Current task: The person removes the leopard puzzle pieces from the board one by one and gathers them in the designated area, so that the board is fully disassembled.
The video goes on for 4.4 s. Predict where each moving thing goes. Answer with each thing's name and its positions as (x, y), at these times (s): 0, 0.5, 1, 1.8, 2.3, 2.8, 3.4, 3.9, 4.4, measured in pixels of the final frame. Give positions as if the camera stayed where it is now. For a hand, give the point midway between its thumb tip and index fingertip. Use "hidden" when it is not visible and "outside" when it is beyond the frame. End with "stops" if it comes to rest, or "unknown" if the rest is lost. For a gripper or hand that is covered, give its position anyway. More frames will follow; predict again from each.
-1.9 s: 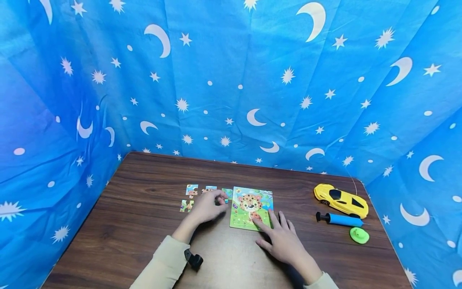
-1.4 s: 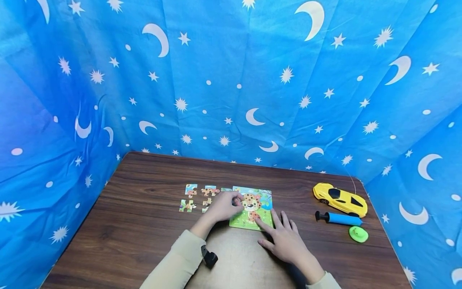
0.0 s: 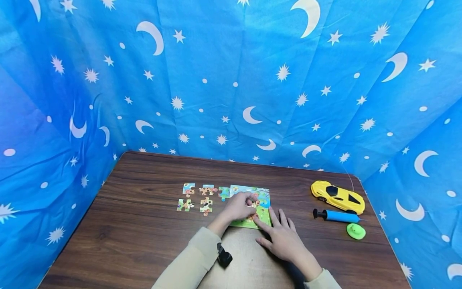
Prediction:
blue and green puzzle piece: (263, 206) (263, 205) (263, 204) (245, 204) (225, 206) (222, 208) (224, 208) (224, 208) hidden
left hand: (260, 205) (259, 203) (261, 201) (241, 200) (222, 201) (220, 203) (220, 202) (229, 206) (237, 213)

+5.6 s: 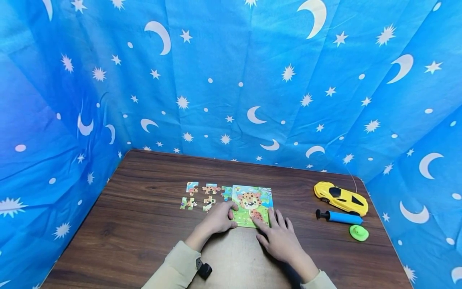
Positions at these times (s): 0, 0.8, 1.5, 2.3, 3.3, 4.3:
green corner puzzle piece: (240, 220) (240, 219) (240, 218) (242, 217) (204, 216) (182, 220)
left hand: (241, 218) (241, 217) (241, 217) (240, 214) (205, 209) (183, 214)

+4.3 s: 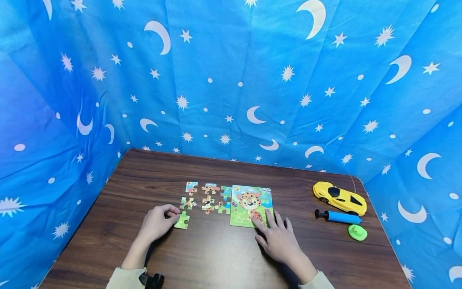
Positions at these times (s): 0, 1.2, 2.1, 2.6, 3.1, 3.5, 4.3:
leopard body puzzle piece: (250, 220) (250, 220) (250, 220) (253, 220) (253, 219) (254, 216) (231, 214)
left hand: (182, 214) (231, 211) (251, 217) (251, 217) (251, 216) (251, 212) (228, 208)
right hand: (256, 226) (260, 227) (265, 227) stops

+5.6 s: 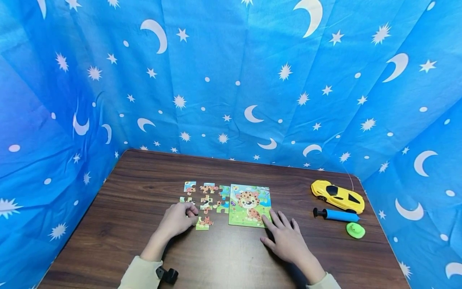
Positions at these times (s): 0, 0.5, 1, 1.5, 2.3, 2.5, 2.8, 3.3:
left hand: (200, 216) (211, 212) (239, 212) (257, 213) (262, 214) (262, 213) (263, 212) (256, 208)

